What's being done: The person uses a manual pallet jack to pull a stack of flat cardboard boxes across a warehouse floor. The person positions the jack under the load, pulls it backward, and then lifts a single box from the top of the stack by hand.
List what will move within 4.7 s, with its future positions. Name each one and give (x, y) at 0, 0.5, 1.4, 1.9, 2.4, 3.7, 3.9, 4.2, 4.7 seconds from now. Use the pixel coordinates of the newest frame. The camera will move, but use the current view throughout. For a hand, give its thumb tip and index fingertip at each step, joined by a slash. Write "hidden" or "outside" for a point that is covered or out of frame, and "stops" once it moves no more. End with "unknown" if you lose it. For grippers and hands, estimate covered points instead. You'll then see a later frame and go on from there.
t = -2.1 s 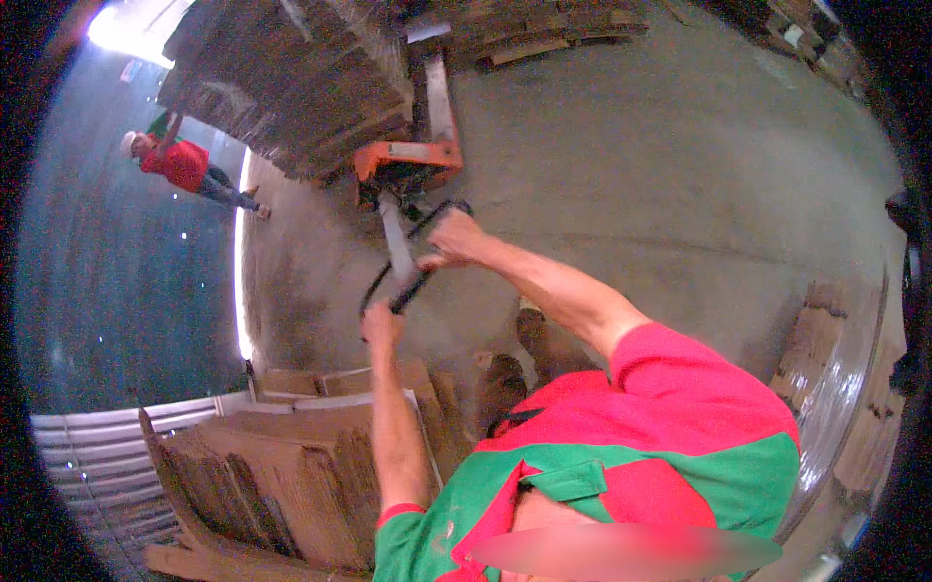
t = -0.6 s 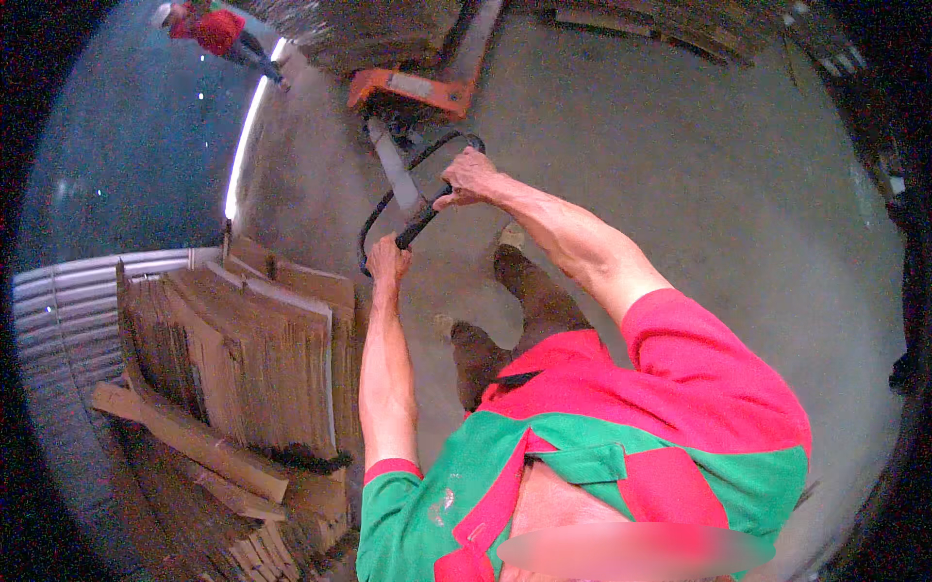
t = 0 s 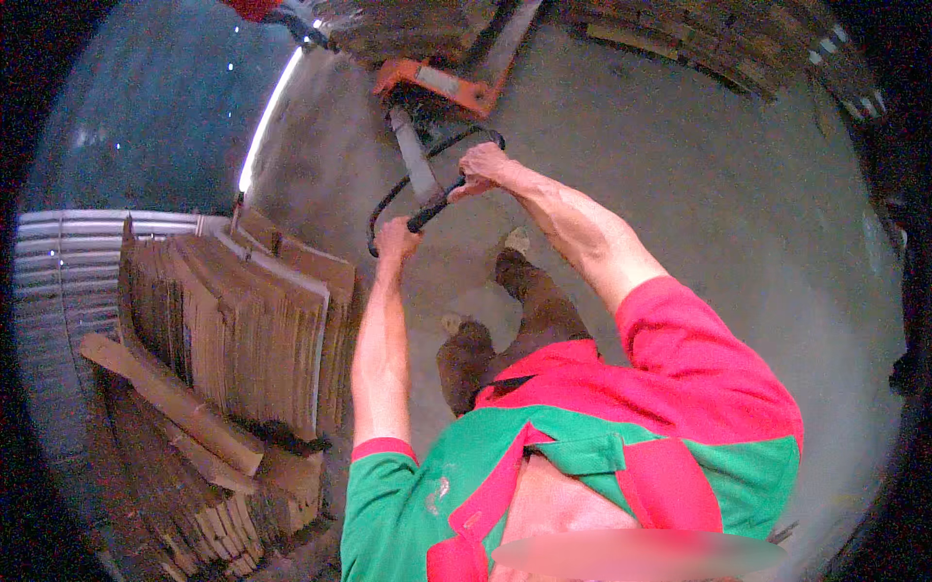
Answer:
orange manual pallet jack: (433, 95) (426, 92) (357, 87) (361, 53) (366, 10) outside outside outside outside
left hand: (419, 233)/(411, 227) (431, 257)/(427, 252) (362, 238)/(361, 236) (339, 196)/(331, 192) (283, 113)/(277, 113) (260, 16)/(253, 14) (261, 5)/(254, 4) (273, 19)/(269, 13) (315, 82)/(311, 77)
right hand: (452, 201)/(476, 173) (474, 224)/(501, 194) (389, 192)/(423, 165) (366, 153)/(388, 132) (341, 59)/(353, 39) outside outside outside (375, 29)/(395, 14)

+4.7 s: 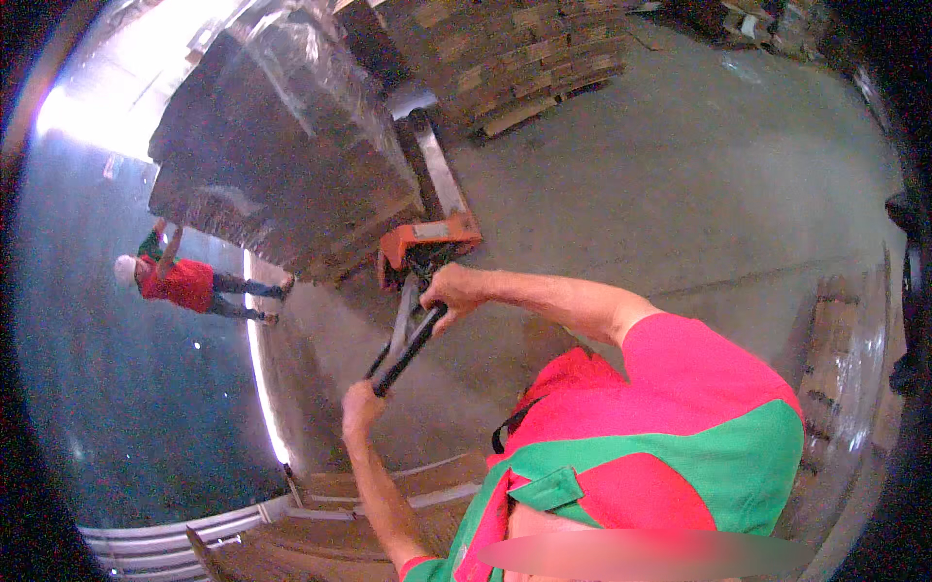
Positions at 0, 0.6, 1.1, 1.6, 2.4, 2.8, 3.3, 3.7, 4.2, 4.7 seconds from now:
orange manual pallet jack: (427, 247) (476, 255) (527, 354) (669, 454) (827, 375) (849, 275) (857, 247) (868, 253) (879, 270) (897, 309)
left hand: (392, 395)/(379, 390) (507, 418)/(488, 419) (564, 518)/(552, 508) outside/(610, 574) (828, 401)/(817, 386) (852, 286)/(849, 286) (858, 250)/(855, 252) (869, 249)/(863, 249) (885, 262)/(878, 264) (896, 246)/(889, 260)
right hand: (441, 336)/(440, 308) (546, 370)/(550, 341) (625, 482)/(634, 453) (690, 541)/(698, 506) (825, 315)/(806, 277) (841, 316)/(834, 318) (850, 264)/(844, 266) (856, 208)/(849, 206) (863, 207)/(855, 205) (881, 195)/(874, 190)

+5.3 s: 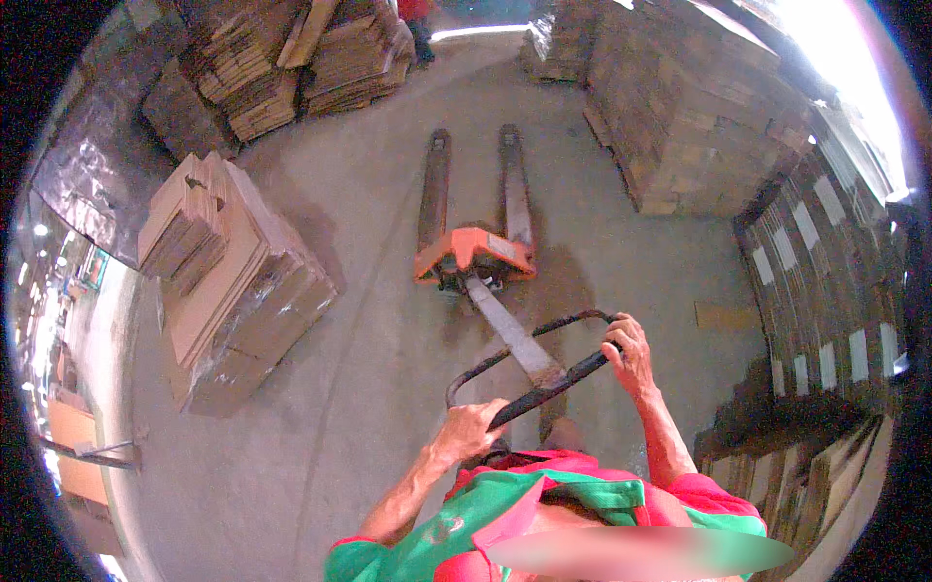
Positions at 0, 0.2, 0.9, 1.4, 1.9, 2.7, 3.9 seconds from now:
orange manual pallet jack: (473, 259) (483, 235) (316, 15) outside outside (204, 75) (235, 58)
left hand: (510, 430)/(506, 403) (484, 422)/(481, 399) (145, 287)/(124, 260) (114, 93)/(101, 97) (192, 51)/(178, 39) (131, 130)/(130, 121) (174, 77)/(178, 68)
right hand: (601, 343)/(608, 338) (601, 334)/(611, 325) outside/(493, 4) outside outside (208, 34)/(213, 35) (221, 24)/(228, 26)

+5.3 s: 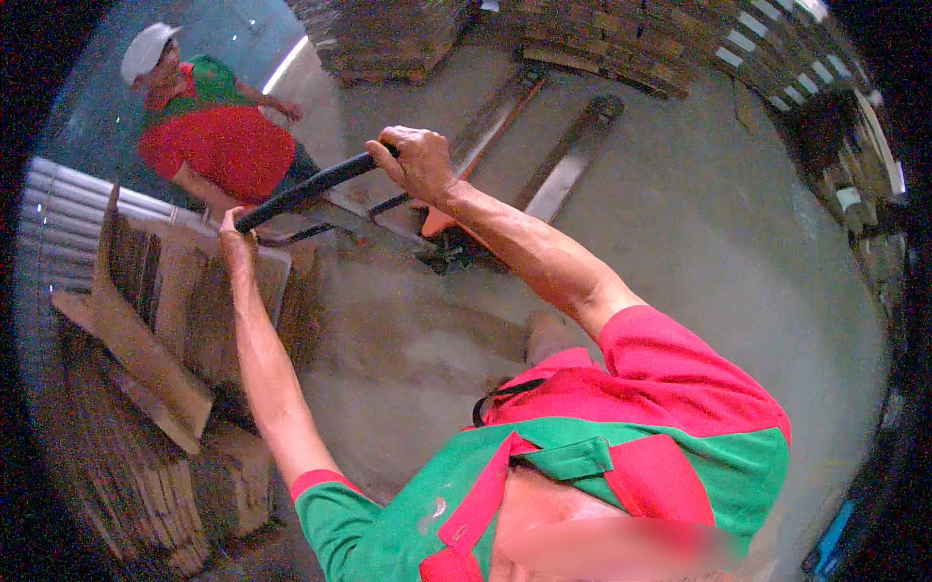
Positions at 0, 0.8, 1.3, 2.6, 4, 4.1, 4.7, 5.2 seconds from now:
orange manual pallet jack: (469, 233) (661, 11) outside outside (732, 3) (732, 3) outside outside
left hand: (246, 218)/(240, 201) outside outside outside outside outside outside outside
right hand: (365, 140)/(380, 139) outside outside (701, 9)/(714, 21) outside outside outside (749, 30)/(744, 34)

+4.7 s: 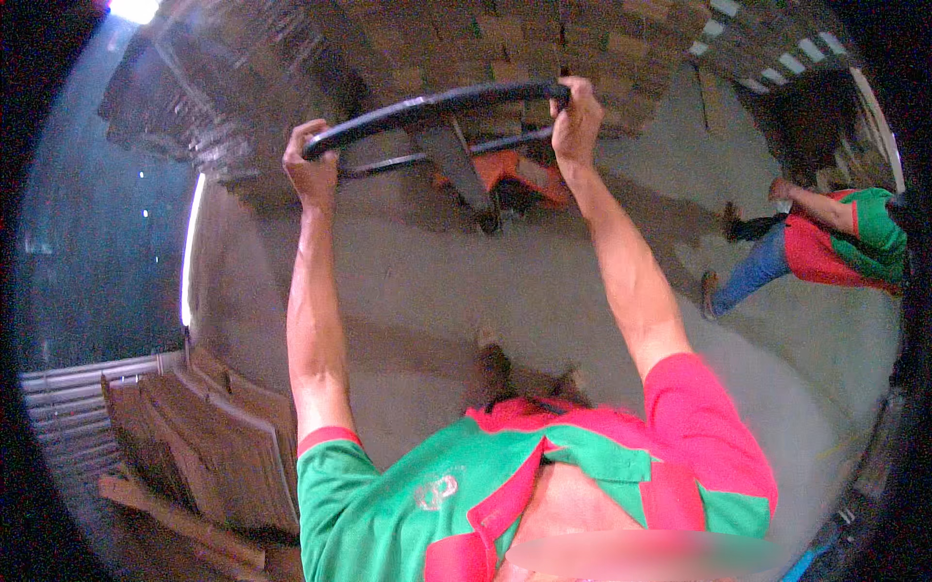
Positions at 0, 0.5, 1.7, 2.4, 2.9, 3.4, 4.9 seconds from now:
orange manual pallet jack: (499, 178) (486, 206) (464, 266) (408, 293) (438, 257) (422, 224) (396, 251)
left hand: (327, 140)/(328, 126) (356, 266)/(353, 268) (384, 369)/(380, 361) (387, 337)/(386, 326) (420, 404)/(424, 392) (407, 392)/(407, 384) (370, 369)/(368, 360)
right hand: (555, 90)/(556, 82) (574, 298)/(570, 285) (486, 404)/(510, 396) (521, 362)/(528, 354) (510, 417)/(521, 410) (482, 406)/(493, 405) (436, 393)/(456, 386)

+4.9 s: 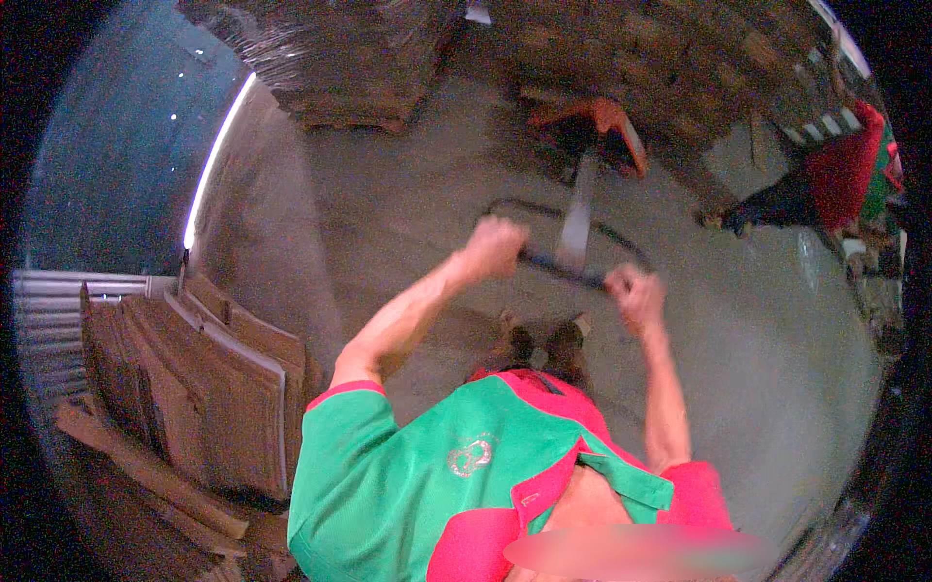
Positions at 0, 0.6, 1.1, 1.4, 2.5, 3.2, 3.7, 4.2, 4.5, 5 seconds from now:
orange manual pallet jack: (593, 134) (603, 131) (606, 132) (613, 134) (563, 151) (558, 153) (562, 138) (584, 133) (622, 156) (649, 138)
left hand: (509, 258)/(510, 247) (497, 264)/(499, 256) (480, 316)/(483, 309) (527, 196)/(534, 178) (496, 297)/(497, 287) (477, 268)/(478, 260) (457, 310)/(457, 302) (468, 309)/(467, 302) (487, 201)/(495, 185) (566, 282)/(554, 269)
right hand: (606, 276)/(615, 275) (583, 291)/(599, 291) (548, 339)/(566, 337) (628, 228)/(633, 230) (577, 315)/(584, 312) (561, 298)/(578, 294) (516, 332)/(536, 332) (525, 327)/(546, 320) (587, 230)/(603, 223) (649, 280)/(652, 261)

